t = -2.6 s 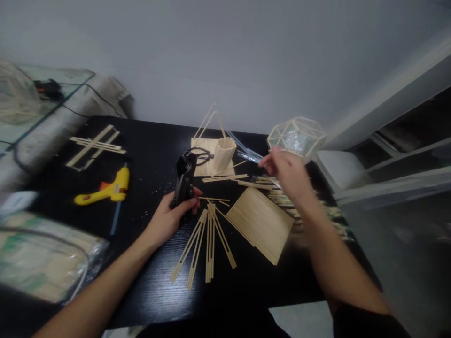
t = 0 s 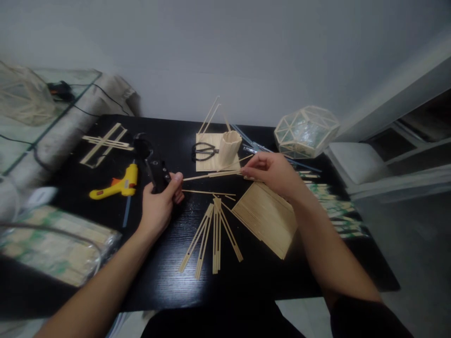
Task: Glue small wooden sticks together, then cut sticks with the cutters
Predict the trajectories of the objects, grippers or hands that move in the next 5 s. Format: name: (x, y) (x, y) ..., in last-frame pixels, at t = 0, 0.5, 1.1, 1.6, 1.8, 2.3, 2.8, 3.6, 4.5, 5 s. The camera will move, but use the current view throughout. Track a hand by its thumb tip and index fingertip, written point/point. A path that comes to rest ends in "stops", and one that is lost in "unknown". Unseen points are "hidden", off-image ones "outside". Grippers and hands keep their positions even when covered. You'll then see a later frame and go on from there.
black cutters: (151, 164) (142, 163) (132, 162) (142, 165) (140, 165) (138, 162) (189, 175) (205, 185) stops
long wooden stick: (210, 176) (212, 177) (203, 176) (201, 185) (199, 183) (198, 181) (197, 144) (182, 161) stops
left hand: (186, 173)/(178, 182) (179, 171)/(170, 179) (172, 168)/(164, 180) (177, 172)/(168, 183) (172, 170)/(168, 180) (169, 169)/(167, 176) (190, 184)/(188, 166) (203, 195)/(206, 173) (202, 198)/(207, 176) (201, 200)/(207, 178)
right hand: (239, 170)/(246, 171) (249, 178)/(246, 175) (239, 181)/(234, 178) (225, 190)/(223, 188) (222, 189)/(222, 188) (223, 186)/(222, 185) (224, 172)/(221, 175) (217, 180)/(211, 183) (217, 182)/(220, 194) (218, 182)/(225, 196)

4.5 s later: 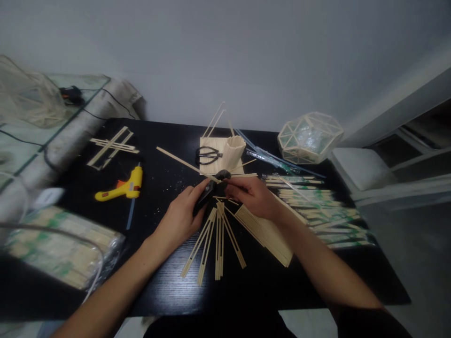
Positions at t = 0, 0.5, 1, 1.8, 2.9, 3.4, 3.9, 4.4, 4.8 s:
black cutters: (209, 190) (210, 190) (210, 190) (201, 184) (205, 189) (206, 191) (205, 196) (206, 196) (210, 207)
long wooden stick: (189, 165) (188, 166) (189, 166) (181, 168) (194, 161) (193, 160) (189, 163) (196, 163) (218, 175)
left hand: (206, 202)/(211, 180) (205, 203)/(211, 182) (202, 203)/(210, 182) (195, 197)/(198, 179) (206, 196)/(196, 202) (207, 198)/(200, 201) (207, 204)/(203, 203) (207, 203)/(194, 208) (215, 212)/(201, 214)
right hand: (222, 187)/(224, 198) (223, 187)/(229, 200) (222, 189)/(230, 202) (231, 192)/(228, 192) (220, 195)/(215, 192) (220, 190)/(225, 203) (221, 197)/(223, 209) (220, 200)/(219, 200) (220, 194)/(221, 198)

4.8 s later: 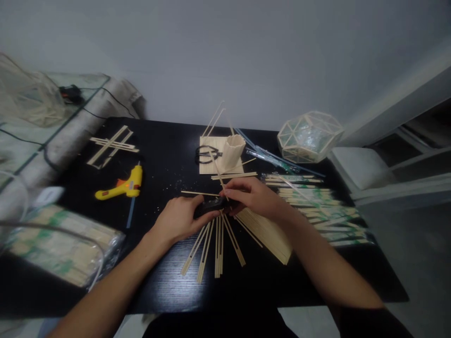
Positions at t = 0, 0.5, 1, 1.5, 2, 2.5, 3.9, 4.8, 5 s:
black cutters: (210, 206) (208, 200) (180, 172) (163, 165) (160, 164) (158, 164) (192, 176) (200, 183) (196, 180)
long wooden stick: (218, 174) (224, 175) (210, 185) (195, 191) (195, 190) (194, 189) (196, 221) stops
short wooden stick piece: hidden hidden (226, 209) (229, 199) hidden hidden hidden (219, 200) (215, 197)
left hand: (215, 211)/(201, 213) (212, 204)/(193, 210) (197, 183)/(196, 185) (191, 178)/(186, 183) (189, 177)/(188, 181) (188, 176)/(187, 180) (194, 190)/(191, 194) (212, 198)/(211, 197) (213, 198)/(210, 199)
right hand: (219, 193)/(221, 197) (222, 187)/(225, 190) (211, 203)/(217, 205) (229, 205)/(227, 201) (224, 201)/(225, 200) (226, 200)/(226, 196) (232, 200)/(230, 198) (218, 205)/(218, 202) (213, 207)/(215, 197)

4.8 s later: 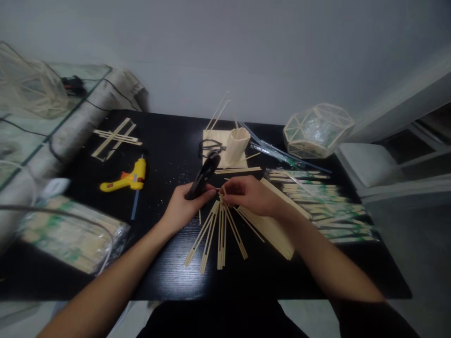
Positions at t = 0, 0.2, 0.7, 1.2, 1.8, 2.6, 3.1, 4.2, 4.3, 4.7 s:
black cutters: (203, 177) (199, 173) (201, 173) (199, 171) (199, 170) (197, 170) (198, 169) (193, 167) stops
short wooden stick piece: (222, 193) (219, 191) (216, 191) (215, 191) (213, 192) (213, 188) stops
left hand: (216, 191)/(214, 191) (216, 192)/(213, 192) (218, 196)/(212, 193) (217, 195)/(211, 196) (215, 193)/(209, 192) (215, 192)/(210, 193) (215, 193)/(208, 195) stops
right hand: (221, 199)/(221, 196) (216, 201)/(219, 190) (213, 201)/(220, 189) (212, 200)/(221, 191) (209, 199)/(216, 197) (209, 197)/(212, 205) (209, 200)/(210, 207) (210, 209)/(206, 205) stops

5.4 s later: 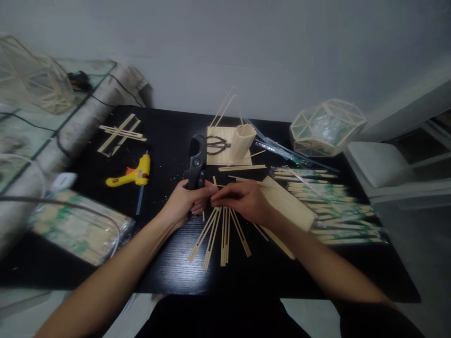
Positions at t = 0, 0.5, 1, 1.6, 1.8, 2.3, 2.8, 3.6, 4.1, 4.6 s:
black cutters: (197, 161) (194, 161) (190, 161) (193, 163) (193, 163) (195, 163) (203, 172) (213, 188) stops
short wooden stick piece: (215, 183) (215, 183) (212, 181) (214, 182) (214, 182) (215, 181) (235, 177) (223, 184) stops
left hand: (219, 188)/(211, 193) (218, 188)/(211, 193) (216, 185)/(208, 187) (219, 188)/(211, 187) (219, 187)/(211, 187) (214, 182)/(211, 183) (202, 180)/(206, 166) (202, 193)/(216, 181) (202, 193)/(214, 183) (199, 195)/(212, 188)
right hand: (212, 205)/(211, 200) (212, 205)/(211, 201) (209, 204)/(216, 195) (212, 193)/(211, 200) (212, 193)/(210, 199) (215, 191)/(214, 198) (236, 184)/(232, 191) (229, 198)/(229, 205) stops

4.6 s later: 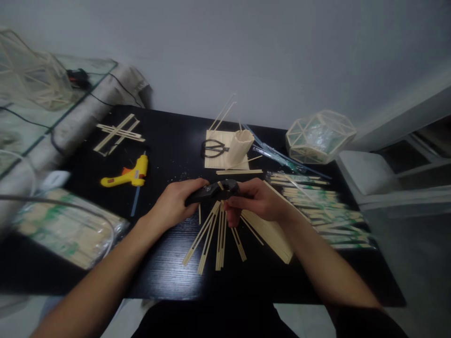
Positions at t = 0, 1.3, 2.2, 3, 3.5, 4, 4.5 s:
black cutters: (211, 192) (209, 183) (212, 184) (211, 190) (211, 190) (213, 192) (213, 200)
short wooden stick piece: (221, 187) (235, 194) (221, 177) (221, 184) (221, 184) (224, 186) (232, 199)
left hand: (196, 197)/(210, 190) (210, 191)/(199, 194) (212, 193)/(201, 198) (213, 198)/(204, 198) (207, 198)/(203, 202) (203, 199)/(201, 202) (203, 205)/(202, 205)
right hand: (227, 202)/(227, 209) (234, 199)/(237, 199) (223, 186)/(220, 188) (222, 194)/(225, 204) (224, 196)/(223, 204) (226, 200)/(223, 190) (228, 194)/(231, 193)

